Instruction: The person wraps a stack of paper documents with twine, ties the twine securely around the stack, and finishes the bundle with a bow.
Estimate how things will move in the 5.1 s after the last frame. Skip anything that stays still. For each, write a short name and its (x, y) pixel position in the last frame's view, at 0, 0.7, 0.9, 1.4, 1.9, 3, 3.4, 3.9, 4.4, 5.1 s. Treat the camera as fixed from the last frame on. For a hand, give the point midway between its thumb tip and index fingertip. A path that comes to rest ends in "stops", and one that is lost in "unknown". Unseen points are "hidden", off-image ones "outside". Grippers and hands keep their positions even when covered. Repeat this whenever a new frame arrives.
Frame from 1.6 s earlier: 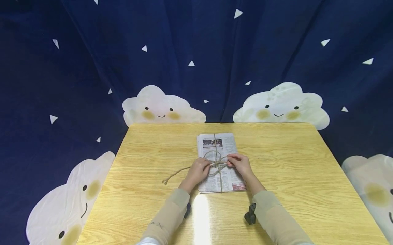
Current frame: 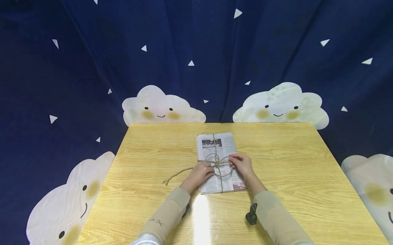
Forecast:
left hand: (216, 173) (209, 159) (210, 162) (214, 164) stops
right hand: (231, 157) (230, 157) (230, 157) (229, 157) (229, 157) (230, 158) (230, 158) (226, 164) (221, 181) (249, 165)

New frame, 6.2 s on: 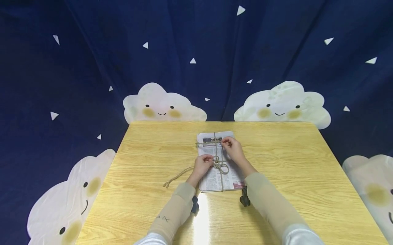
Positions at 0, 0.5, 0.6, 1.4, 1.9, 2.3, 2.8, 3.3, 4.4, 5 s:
left hand: (215, 159) (216, 159) (216, 159) (215, 158) (216, 161) (215, 160) (216, 157) (221, 160) (221, 167) (219, 165)
right hand: (223, 143) (222, 147) (224, 148) (227, 160) (222, 153) (227, 154) (231, 167) (231, 172) (233, 173) (231, 170)

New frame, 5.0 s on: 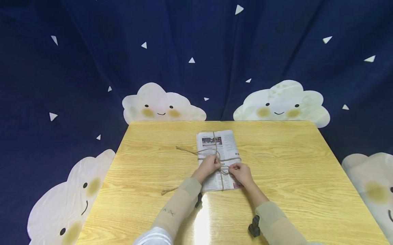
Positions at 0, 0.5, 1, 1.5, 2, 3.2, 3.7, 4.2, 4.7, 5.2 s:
left hand: (218, 164) (212, 160) (202, 159) (199, 158) stops
right hand: (231, 169) (233, 159) (238, 157) (240, 155) (239, 155) (222, 150) (221, 158) (222, 155) (225, 158) (231, 151)

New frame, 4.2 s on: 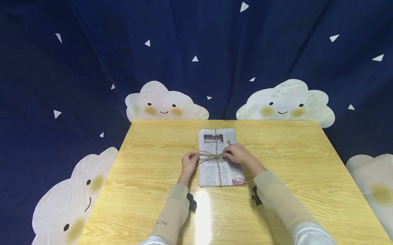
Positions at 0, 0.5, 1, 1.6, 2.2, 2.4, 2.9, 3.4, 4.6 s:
left hand: (200, 155) (201, 155) (201, 155) (201, 154) (199, 152) (199, 152) (195, 145) (185, 106) (200, 117)
right hand: (225, 155) (227, 157) (233, 151) (239, 149) (244, 151) (243, 157) (248, 150) (266, 102) (256, 115)

